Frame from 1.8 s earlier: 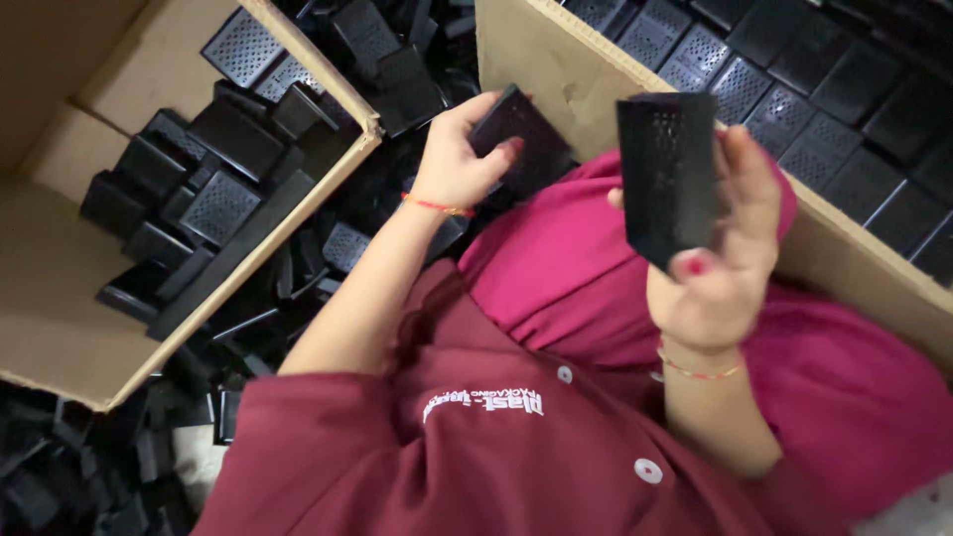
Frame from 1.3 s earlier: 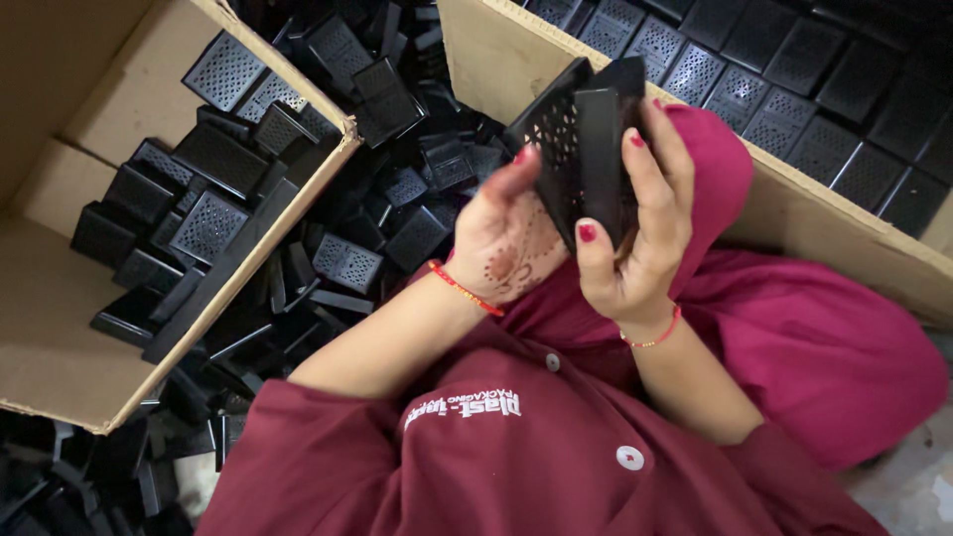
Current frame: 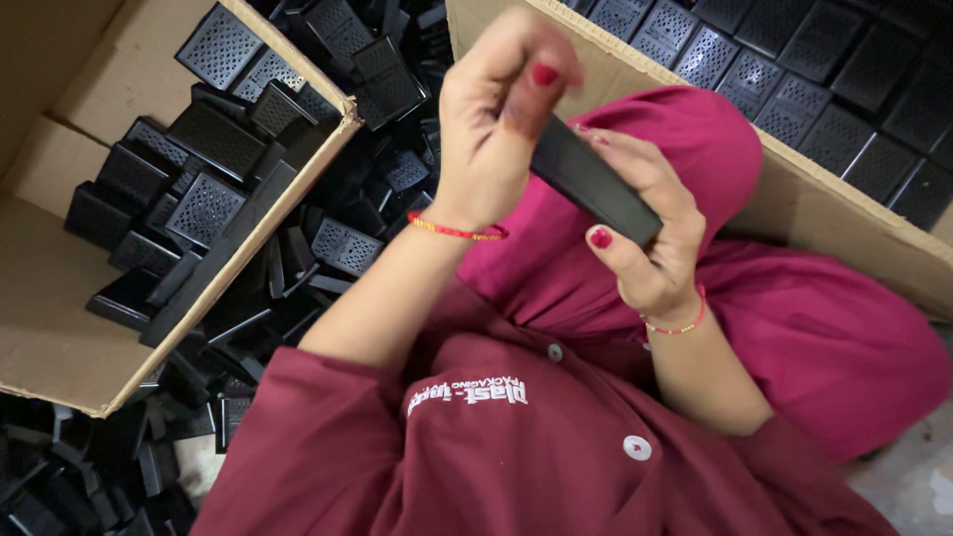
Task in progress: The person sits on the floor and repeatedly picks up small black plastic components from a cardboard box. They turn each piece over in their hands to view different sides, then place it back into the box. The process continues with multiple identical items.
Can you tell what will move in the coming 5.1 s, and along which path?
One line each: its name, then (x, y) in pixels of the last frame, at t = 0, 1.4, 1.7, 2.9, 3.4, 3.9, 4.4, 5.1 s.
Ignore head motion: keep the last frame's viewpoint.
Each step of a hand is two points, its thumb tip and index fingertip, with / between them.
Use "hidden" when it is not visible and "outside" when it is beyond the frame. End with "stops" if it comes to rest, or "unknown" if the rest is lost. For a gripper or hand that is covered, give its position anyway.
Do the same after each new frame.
black perforated plastic case half: hidden hidden hidden (601, 179) (696, 205) (698, 204) (712, 182) (711, 184)
black perforated plastic lid: hidden hidden hidden hidden hidden hidden (399, 83) (420, 48)
left hand: (560, 86)/(560, 88) (158, 65)/(147, 81) (215, 73)/(204, 74) (607, 224)/(589, 186) (469, 132)/(459, 112) (405, 92)/(403, 48) (412, 89)/(408, 77) (416, 58)/(407, 28)
right hand: (595, 227)/(602, 147) (579, 183)/(593, 151) (575, 199)/(591, 167) (547, 205)/(630, 132) (719, 241)/(819, 116) (738, 227)/(790, 95) (795, 192)/(757, 104) (810, 155)/(691, 93)

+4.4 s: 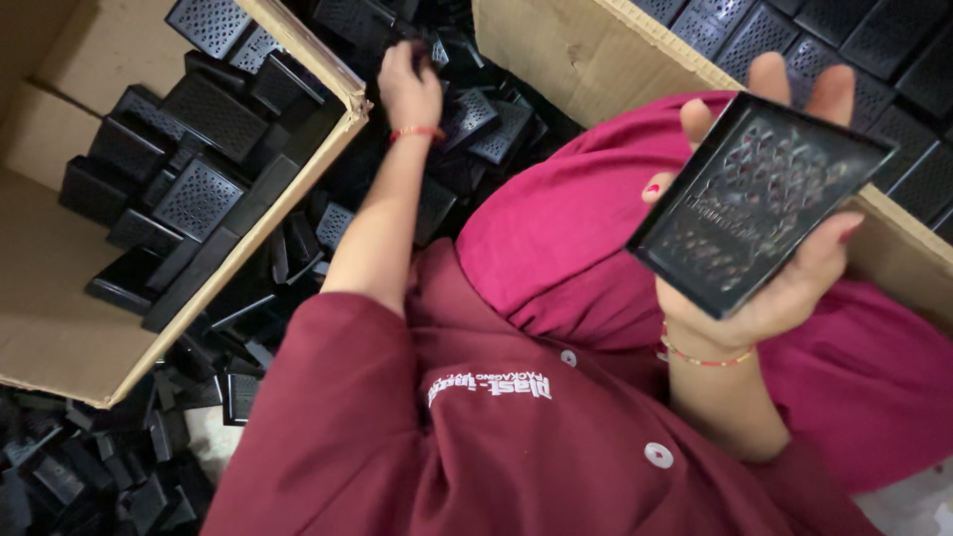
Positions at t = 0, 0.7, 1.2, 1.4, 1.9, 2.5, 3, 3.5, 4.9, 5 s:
black perforated plastic case half: (759, 201) (765, 207) (782, 179) (787, 188) (658, 192) (680, 190) (665, 181) (660, 174) (633, 161) (624, 163)
black perforated plastic lid: (412, 45) (438, 8) (591, 147) (575, 135) (617, 187) (623, 175) (635, 175) (634, 169) (624, 171) (616, 173)
left hand: (427, 51)/(423, 37) (432, 19)/outside (582, 178)/(595, 118) (595, 188)/(597, 69) (633, 252)/(640, 78) (634, 255)/(634, 70) (647, 236)/(632, 71) (645, 215)/(631, 61) (557, 171)/(553, 88) (564, 168)/(550, 88)
right hand: (857, 227)/(824, 114) (886, 193)/(749, 98) (895, 162)/(789, 91) (889, 189)/(795, 87) (660, 251)/(701, 138) (692, 233)/(714, 124) (688, 214)/(697, 120) (685, 196)/(700, 111) (648, 215)/(681, 151) (651, 216)/(678, 152)

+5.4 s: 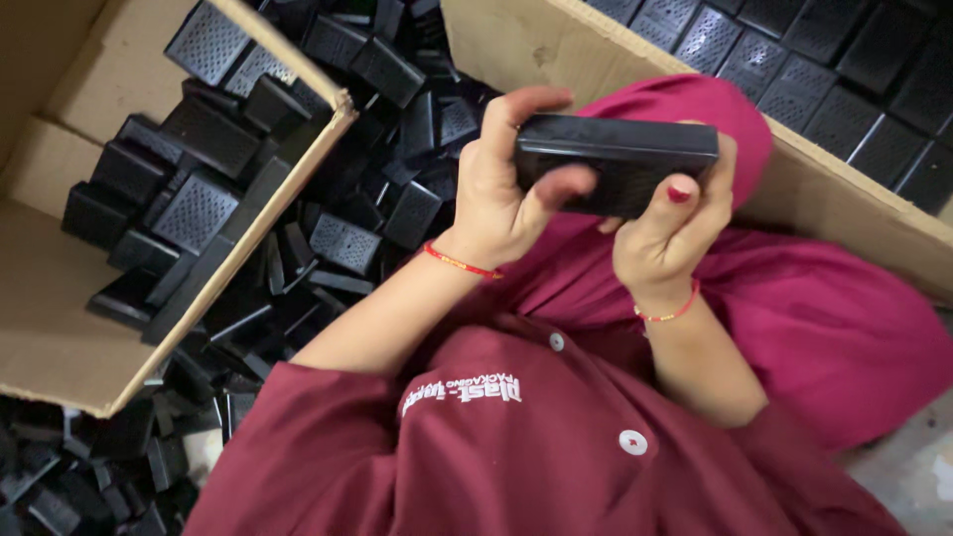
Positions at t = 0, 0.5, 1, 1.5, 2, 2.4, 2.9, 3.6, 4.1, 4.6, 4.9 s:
black perforated plastic case half: (616, 161) (398, 136) (256, 119) stops
black perforated plastic case half: hidden hidden hidden (427, 103) (608, 180) (746, 139) (736, 103) (715, 133) (670, 106) (655, 99) (646, 108)
black perforated plastic lid: hidden hidden hidden hidden hidden hidden hidden (665, 127) (631, 101) (637, 107) (619, 122)
left hand: (583, 191)/(551, 100) (135, 64)/(133, 78) (401, 97)/(405, 82) (451, 120)/(405, 89) (483, 138)/(508, 144) (388, 149)/(388, 122) (414, 147)/(418, 125) (686, 176)/(645, 46) (634, 182)/(619, 32) (632, 189)/(626, 39) (618, 169)/(604, 41)
right hand: (679, 186)/(664, 139) (568, 173)/(623, 108) (555, 192)/(583, 141) (557, 198)/(588, 139) (664, 168)/(698, 136) (828, 141)/(780, 102) (788, 150)/(710, 53) (665, 227)/(790, 113) (645, 180)/(729, 71) (657, 184)/(704, 71) (653, 163)/(681, 70)

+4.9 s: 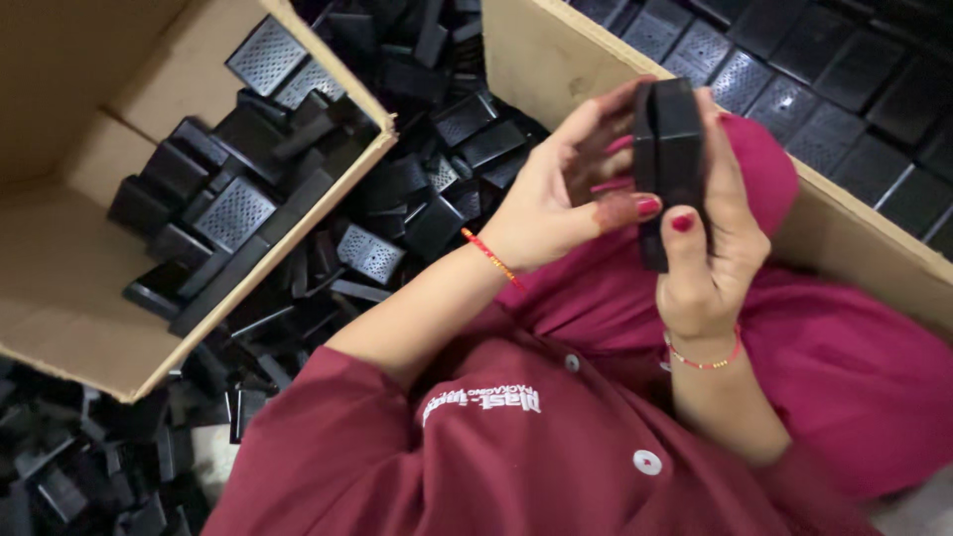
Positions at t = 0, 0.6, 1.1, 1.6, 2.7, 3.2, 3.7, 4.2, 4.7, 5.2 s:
black perforated plastic case half: (677, 161) (667, 166) (666, 171) (659, 167) (429, 64) (360, 109) (306, 144) stops
black perforated plastic lid: (648, 167) (643, 168) (641, 172) (640, 172) (426, 69) hidden hidden hidden hidden hidden
black perforated plastic case half: hidden hidden hidden hidden hidden hidden (464, 122) (693, 190) (744, 207) (722, 205)
left hand: (644, 210)/(638, 89) (643, 220)/(628, 94) (648, 217)/(641, 109) (643, 200)/(626, 86) (397, 90)/(383, 67) (273, 131)/(250, 101) (453, 148)/(454, 141) (585, 246)/(585, 229) (418, 198)/(401, 163) (438, 134)/(438, 128)
right hand: (680, 209)/(711, 124) (680, 208)/(694, 127) (679, 202)/(695, 126) (661, 207)/(685, 108) (649, 192)/(714, 124) (616, 190)/(652, 148) (599, 197)/(614, 171) (587, 252)/(721, 146) (649, 263)/(823, 155) (638, 269)/(797, 157)

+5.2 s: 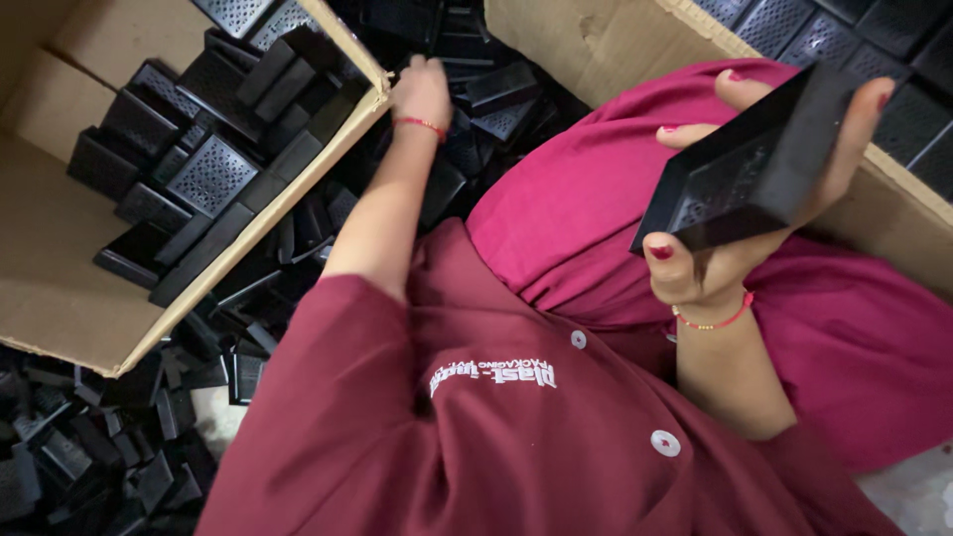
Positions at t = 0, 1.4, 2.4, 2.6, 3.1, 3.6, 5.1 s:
black perforated plastic case half: (744, 164) (704, 185) (665, 117) (674, 121) (684, 134) (667, 142) (642, 130)
black perforated plastic lid: hidden (690, 200) (668, 119) (674, 125) (683, 143) (670, 151) (641, 150)
left hand: (434, 77)/(433, 70) (659, 284)/(686, 88) (674, 195)/(665, 9) (680, 189)/(667, 12) (676, 179)/(678, 20) (649, 143)/(656, 58) (557, 136)/(545, 70)
right hand: (655, 239)/(850, 114) (677, 301)/(791, 185) (728, 196)/(742, 107) (737, 189)/(747, 103) (671, 194)/(732, 101) (669, 204)/(704, 108) (693, 175)/(793, 102)

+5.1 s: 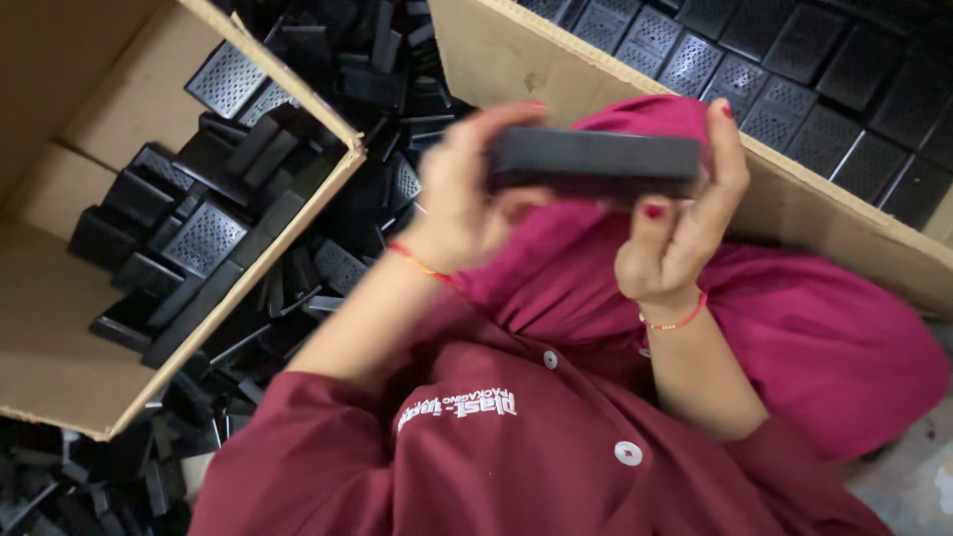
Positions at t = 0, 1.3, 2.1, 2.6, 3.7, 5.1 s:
black perforated plastic case half: (596, 161) hidden (102, 146) stops
black perforated plastic lid: hidden hidden hidden hidden outside (625, 55)
black perforated plastic case half: hidden hidden hidden hidden (398, 92) (563, 32)
left hand: (519, 172)/(500, 116) (318, 152)/(319, 129) (378, 159)/(377, 141) (378, 136)/(375, 129) (415, 102)/(397, 84) (589, 107)/outside
right hand: (642, 192)/(715, 122) (603, 185)/(634, 140) (476, 117)/(440, 31) (436, 50)/outside outside (609, 113)/outside

